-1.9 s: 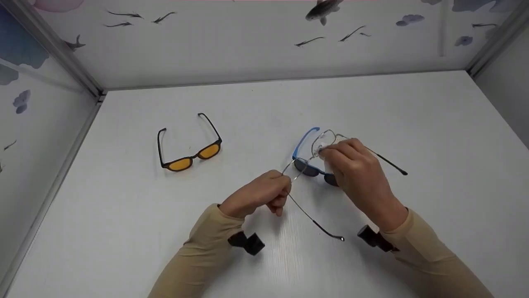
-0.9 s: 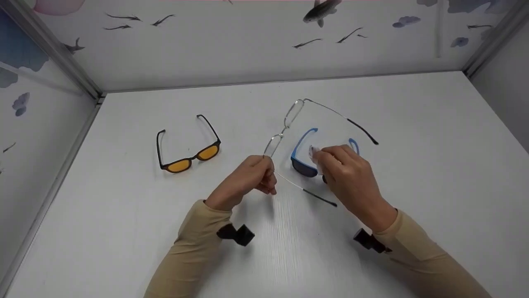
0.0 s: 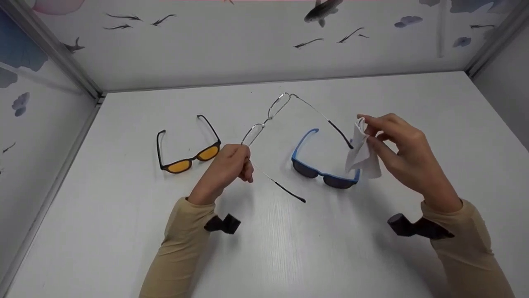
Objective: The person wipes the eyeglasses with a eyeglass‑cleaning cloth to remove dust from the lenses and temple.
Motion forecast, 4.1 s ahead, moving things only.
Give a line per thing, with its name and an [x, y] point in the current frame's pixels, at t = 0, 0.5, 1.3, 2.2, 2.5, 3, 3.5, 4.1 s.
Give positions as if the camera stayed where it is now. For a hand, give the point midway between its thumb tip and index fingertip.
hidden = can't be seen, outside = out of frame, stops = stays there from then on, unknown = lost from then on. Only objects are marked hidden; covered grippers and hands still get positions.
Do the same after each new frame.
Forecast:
thin silver wire-frame eyeglasses: [267, 121] [271, 126] [294, 126] [302, 135] [291, 128] [270, 114] [276, 122] [297, 145]
white cleaning cloth: [362, 152] [355, 166] [338, 141] [336, 139] [334, 152] [334, 175] [329, 167] [332, 154]
left hand: [252, 160] [253, 164] [270, 154] [273, 163] [267, 155] [252, 144] [255, 151] [267, 168]
right hand: [367, 134] [359, 153] [346, 129] [343, 127] [343, 140] [341, 167] [339, 158] [342, 143]

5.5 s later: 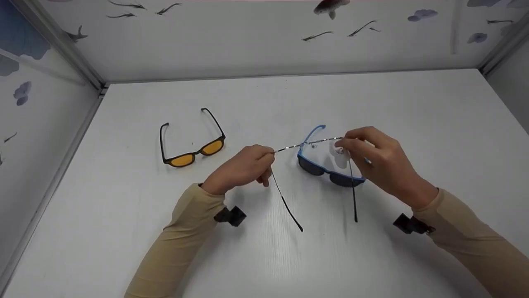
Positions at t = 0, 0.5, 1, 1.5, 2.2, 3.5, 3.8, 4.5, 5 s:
thin silver wire-frame eyeglasses: [306, 143] [287, 121] [289, 115] [308, 130] [309, 136] [305, 131] [287, 119] [280, 115] [314, 137]
white cleaning cloth: [340, 153] [343, 169] [329, 179] [305, 184] [299, 183] [293, 178] [301, 196] [302, 194] [293, 183]
left hand: [274, 165] [263, 150] [272, 155] [287, 167] [288, 171] [282, 164] [268, 152] [262, 149] [288, 166]
right hand: [347, 149] [353, 168] [334, 177] [314, 178] [307, 178] [305, 168] [314, 184] [317, 183] [303, 174]

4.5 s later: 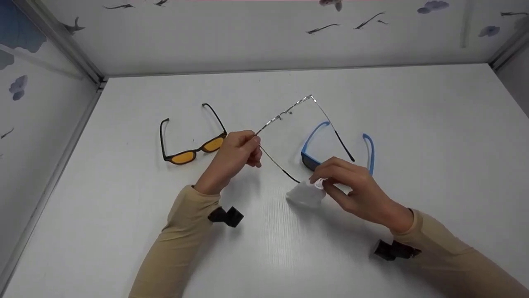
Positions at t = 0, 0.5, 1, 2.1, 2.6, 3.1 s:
thin silver wire-frame eyeglasses: [283, 113] [319, 135] [315, 127] [323, 134] [309, 125] hidden
white cleaning cloth: [306, 195] [297, 184] [302, 188] [303, 180] [313, 190] hidden
left hand: [265, 148] [292, 165] [286, 162] [297, 169] [283, 163] unknown
right hand: [321, 184] [307, 174] [309, 182] [310, 172] [323, 181] unknown

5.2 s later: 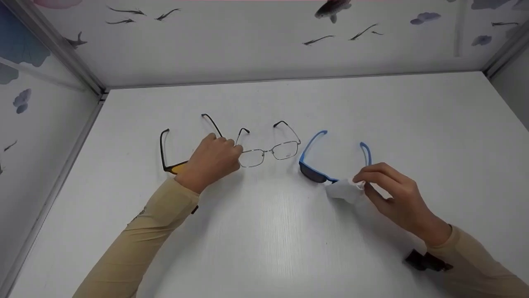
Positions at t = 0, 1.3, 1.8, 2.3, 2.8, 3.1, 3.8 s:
thin silver wire-frame eyeglasses: [268, 151] [262, 165] [259, 161] stops
blue-framed dark sunglasses: [329, 179] [329, 179] [329, 179] [329, 178] [340, 172] [353, 160] hidden
white cleaning cloth: [345, 191] [369, 175] [380, 166] [390, 165] [389, 167] [389, 167] hidden
left hand: [236, 157] [234, 166] [298, 162] [304, 162] [308, 155] [318, 144] unknown
right hand: [363, 185] [394, 162] [409, 153] [417, 151] stops

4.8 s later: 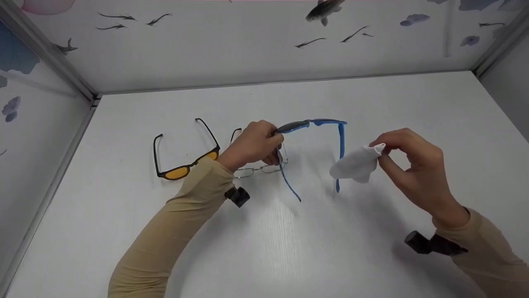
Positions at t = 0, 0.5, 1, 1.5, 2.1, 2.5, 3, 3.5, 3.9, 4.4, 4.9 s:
blue-framed dark sunglasses: [312, 122] [328, 144] [325, 155] [330, 166] [338, 179] [344, 185] [335, 187] [329, 178] [335, 177] [338, 183] [329, 197]
white cleaning cloth: [356, 164] [338, 150] [330, 161] [334, 174] [345, 181] [324, 173] [300, 182] [304, 185] [309, 167] [301, 173] [297, 195]
left hand: [285, 143] [299, 158] [302, 165] [301, 174] [300, 185] [304, 189] [300, 186] [295, 181] [294, 181] [295, 181] [300, 182]
right hand: [379, 151] [349, 138] [326, 163] [329, 170] [332, 181] [321, 178] [316, 184] [318, 186] [319, 171] [315, 175] [310, 194]

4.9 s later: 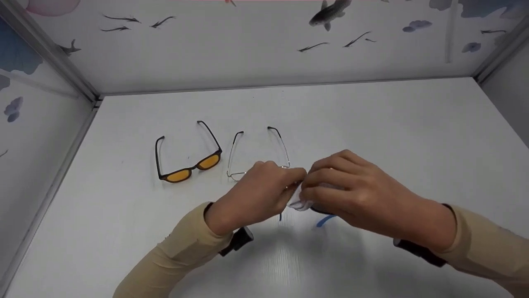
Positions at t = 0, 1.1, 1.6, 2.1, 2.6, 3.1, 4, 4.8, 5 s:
blue-framed dark sunglasses: [332, 203] [322, 166] [320, 159] [320, 157] [319, 157] [309, 146] [305, 133] [323, 134] [323, 132]
white cleaning cloth: [301, 200] [336, 178] [328, 169] [327, 167] [328, 172] [339, 166] [333, 183] [320, 177] [321, 174]
left hand: [303, 187] [281, 173] [282, 172] [282, 168] [281, 164] [274, 159] [274, 153] [299, 164] [298, 164]
right hand: [314, 200] [347, 184] [338, 176] [337, 169] [339, 174] [343, 169] [338, 181] [331, 160] [331, 156]

